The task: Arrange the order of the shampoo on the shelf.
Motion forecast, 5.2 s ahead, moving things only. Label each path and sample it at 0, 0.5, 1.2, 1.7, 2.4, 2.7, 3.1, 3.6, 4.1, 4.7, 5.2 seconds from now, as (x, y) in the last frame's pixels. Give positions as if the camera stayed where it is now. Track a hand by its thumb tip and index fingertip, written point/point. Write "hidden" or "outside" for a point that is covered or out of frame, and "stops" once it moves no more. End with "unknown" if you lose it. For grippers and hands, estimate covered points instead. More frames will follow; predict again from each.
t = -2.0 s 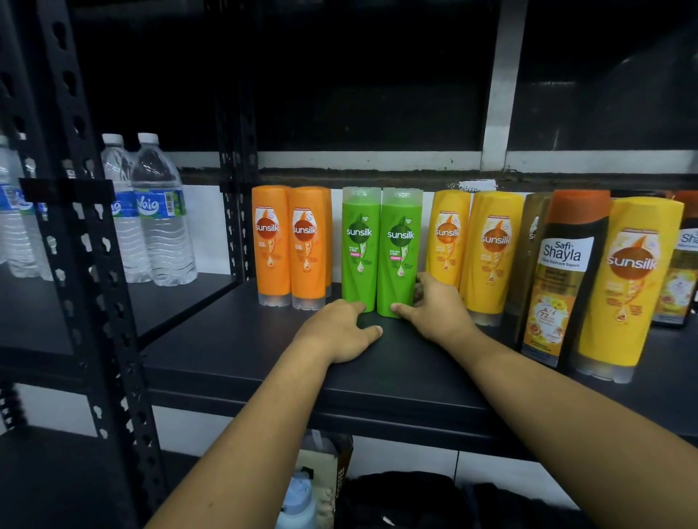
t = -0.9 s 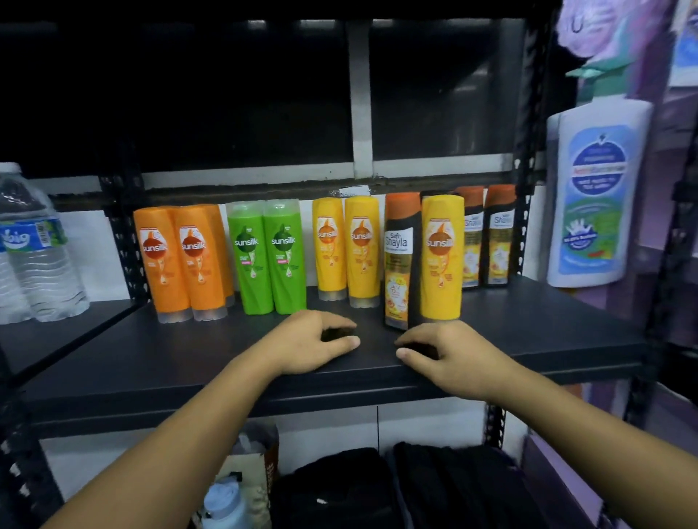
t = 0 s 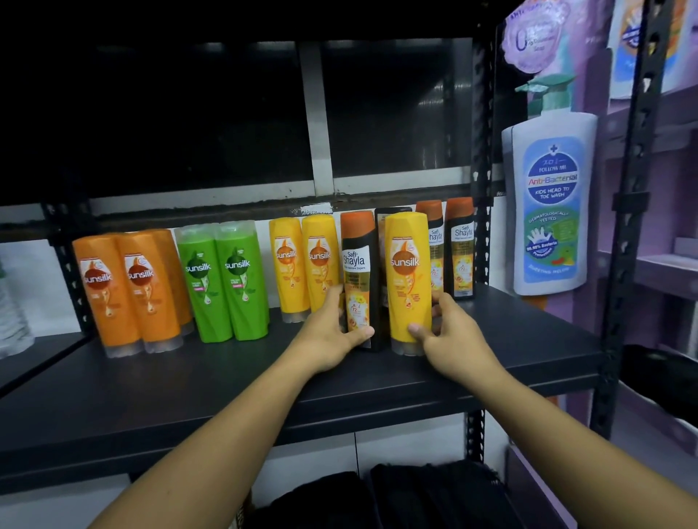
yellow Sunsilk bottle: (408, 284) (354, 297) (282, 282) (286, 277) stops
black Safi Shayla bottle with orange cap: (383, 256) (383, 256) (383, 256) (383, 256) (383, 256) (383, 256) (383, 256) (383, 256) (383, 256) (383, 256) (399, 268)
left hand: (372, 330)/(353, 285) (345, 306)/(347, 296) (291, 307)/(277, 291) (294, 301)/(272, 282) (288, 312)/(261, 270) (291, 309)/(261, 268) (295, 306)/(268, 268) (292, 314)/(272, 290) (315, 339)/(317, 340) (338, 348)/(339, 335) (388, 305)/(361, 276)
right hand: (409, 326)/(421, 294) (362, 345)/(369, 310) (307, 363)/(307, 341) (308, 324)/(321, 294) (314, 302)/(337, 263) (315, 310)/(341, 262) (318, 309)/(344, 261) (310, 314)/(342, 270) (311, 360)/(321, 354) (384, 369)/(383, 354) (393, 292)/(413, 270)

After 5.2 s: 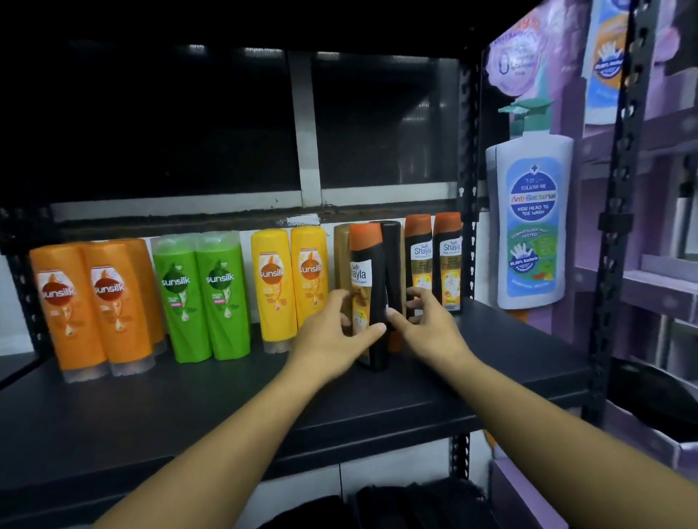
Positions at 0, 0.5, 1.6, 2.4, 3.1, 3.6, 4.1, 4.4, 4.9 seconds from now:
black Safi Shayla bottle with orange cap: (369, 296) (374, 296) (515, 288) stops
black Safi Shayla bottle with orange cap: (394, 284) (399, 287) (554, 289) stops
gold Sunsilk bottle: (342, 267) (342, 267) (342, 267) (342, 267) (356, 285) stops
left hand: (382, 322)/(354, 291) (391, 324)/(363, 299) (539, 326)/(511, 295) (396, 374)/(390, 354) (375, 315)/(350, 288) (360, 309)/(333, 273) (358, 308)/(330, 273) (357, 306)/(331, 273) (357, 301)/(338, 274)
right hand: (387, 309)/(406, 285) (399, 316)/(409, 297) (560, 332)/(563, 323) (412, 368)/(409, 352) (385, 279)/(411, 258) (386, 309)/(397, 284) (391, 319)/(398, 285) stops

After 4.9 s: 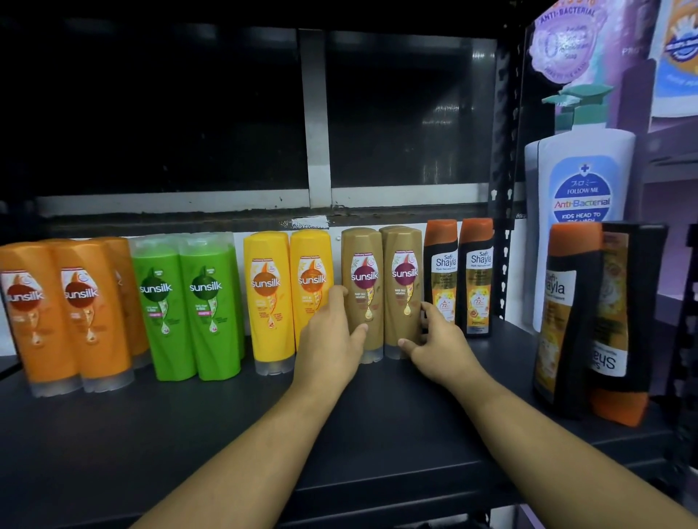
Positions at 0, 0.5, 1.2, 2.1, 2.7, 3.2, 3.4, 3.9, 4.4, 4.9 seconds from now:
black Safi Shayla bottle with orange cap: (567, 319) (567, 319) (567, 319) (486, 303) (468, 305) (469, 305) (469, 305) (469, 305) (469, 305) (464, 297)
black Safi Shayla bottle with orange cap: (625, 323) (625, 323) (625, 323) (573, 313) (573, 315) (580, 374) (580, 382) (573, 319) (538, 322) (516, 298)
left hand: (364, 320)/(343, 287) (415, 377)/(414, 365) (480, 418)/(481, 391) (516, 361)/(473, 305) (481, 386)/(440, 345) (479, 389)/(441, 361) (479, 390)/(441, 361) (478, 391)/(443, 367) (480, 392)/(448, 341) (477, 342)/(454, 310)
right hand: (400, 340)/(413, 304) (427, 387)/(427, 375) (575, 454)/(553, 427) (551, 373)/(579, 335) (558, 375)/(576, 332) (598, 409)/(612, 383) (599, 408)/(652, 361) (578, 276)/(636, 241) (517, 335)/(535, 292) (510, 337)/(526, 309)

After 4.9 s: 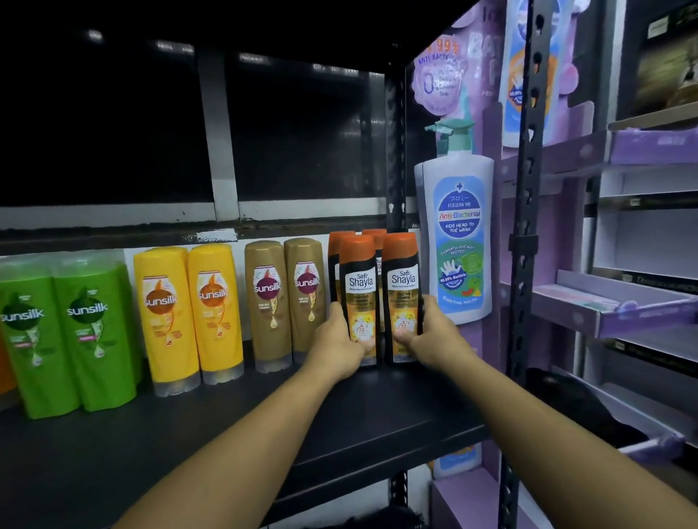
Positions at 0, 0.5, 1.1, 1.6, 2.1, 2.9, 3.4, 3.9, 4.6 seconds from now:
black Safi Shayla bottle with orange cap: (401, 299) (392, 289) (385, 289) stops
black Safi Shayla bottle with orange cap: (334, 275) (334, 275) hidden hidden hidden (344, 232) hidden hidden hidden
left hand: (370, 340)/(352, 313) (361, 331)/(346, 311) (357, 334)/(335, 300) (355, 331)/(341, 309) (354, 330)/(339, 309) (357, 224)/(355, 220) (354, 230)/(357, 231) (354, 230)/(356, 231) (365, 214)/(359, 204)
right hand: (397, 333)/(409, 308) (391, 322)/(397, 304) (390, 331)/(395, 303) (387, 330)/(396, 303) (392, 331)/(397, 308) (400, 237)/(390, 232) (399, 243)/(369, 255) (390, 270)/(373, 282) (400, 256)/(395, 250)

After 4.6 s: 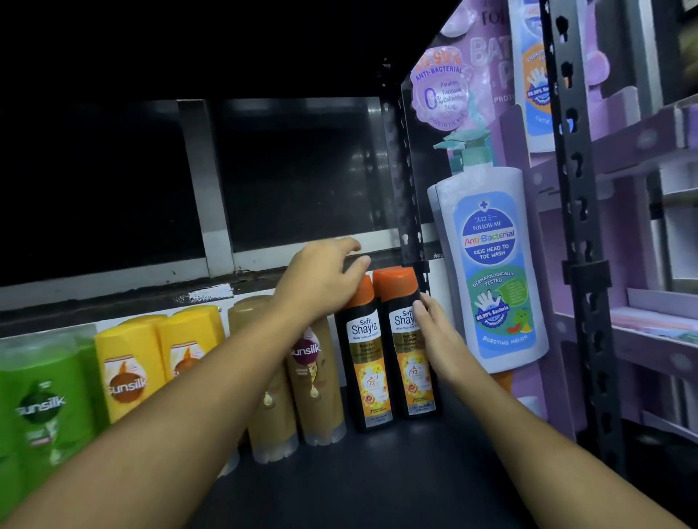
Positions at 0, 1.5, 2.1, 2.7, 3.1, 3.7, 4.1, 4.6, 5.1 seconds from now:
gold Sunsilk bottle: (268, 393) (268, 393) (268, 393) (268, 393) (268, 393) (268, 393) (268, 393) (258, 375) (260, 374)
left hand: (367, 253)/(361, 241) (373, 382)/(330, 326) (377, 390)/(334, 321) (375, 387)/(333, 323) (342, 443)/(334, 419) (281, 514)/(286, 466) (253, 426)/(246, 391) (277, 401)/(214, 342) (273, 407)/(220, 357)
right hand: (417, 299)/(412, 290) (408, 387)/(420, 324) (408, 385)/(417, 323) (407, 386)/(418, 329) (384, 423)/(385, 387) (314, 503)/(324, 451) (308, 441)/(313, 381) (307, 416)/(325, 357) (299, 421)/(319, 372)

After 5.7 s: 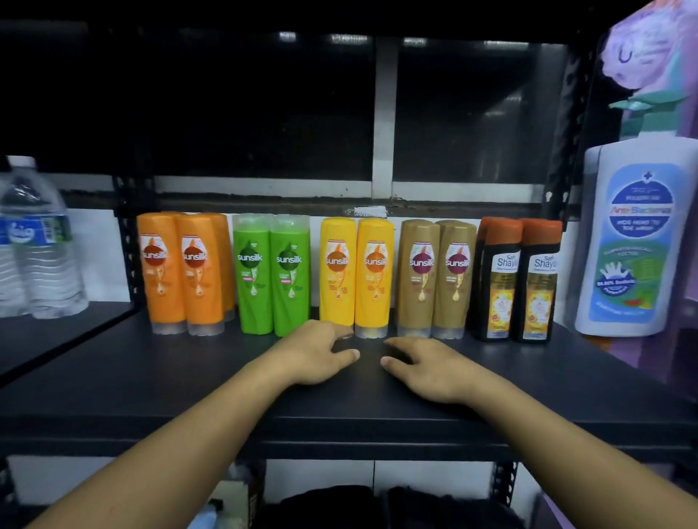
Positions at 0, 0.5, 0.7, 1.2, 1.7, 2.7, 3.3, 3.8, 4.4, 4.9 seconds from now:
left hand: (358, 349)/(353, 330) (343, 359)/(338, 342) (340, 341)/(332, 317) (344, 313)/(320, 274) (341, 310)/(323, 278) (251, 360)/(248, 340) (258, 304)/(247, 282) (265, 309)/(244, 269) (264, 309)/(246, 268) (262, 314)/(243, 279)
right hand: (381, 358)/(385, 337) (371, 360)/(374, 338) (370, 345)/(373, 317) (365, 317)/(397, 272) (367, 315)/(396, 273) (268, 369)/(285, 353) (276, 318)/(296, 295) (286, 321)/(311, 267) (287, 318)/(310, 271) (282, 326)/(307, 295)

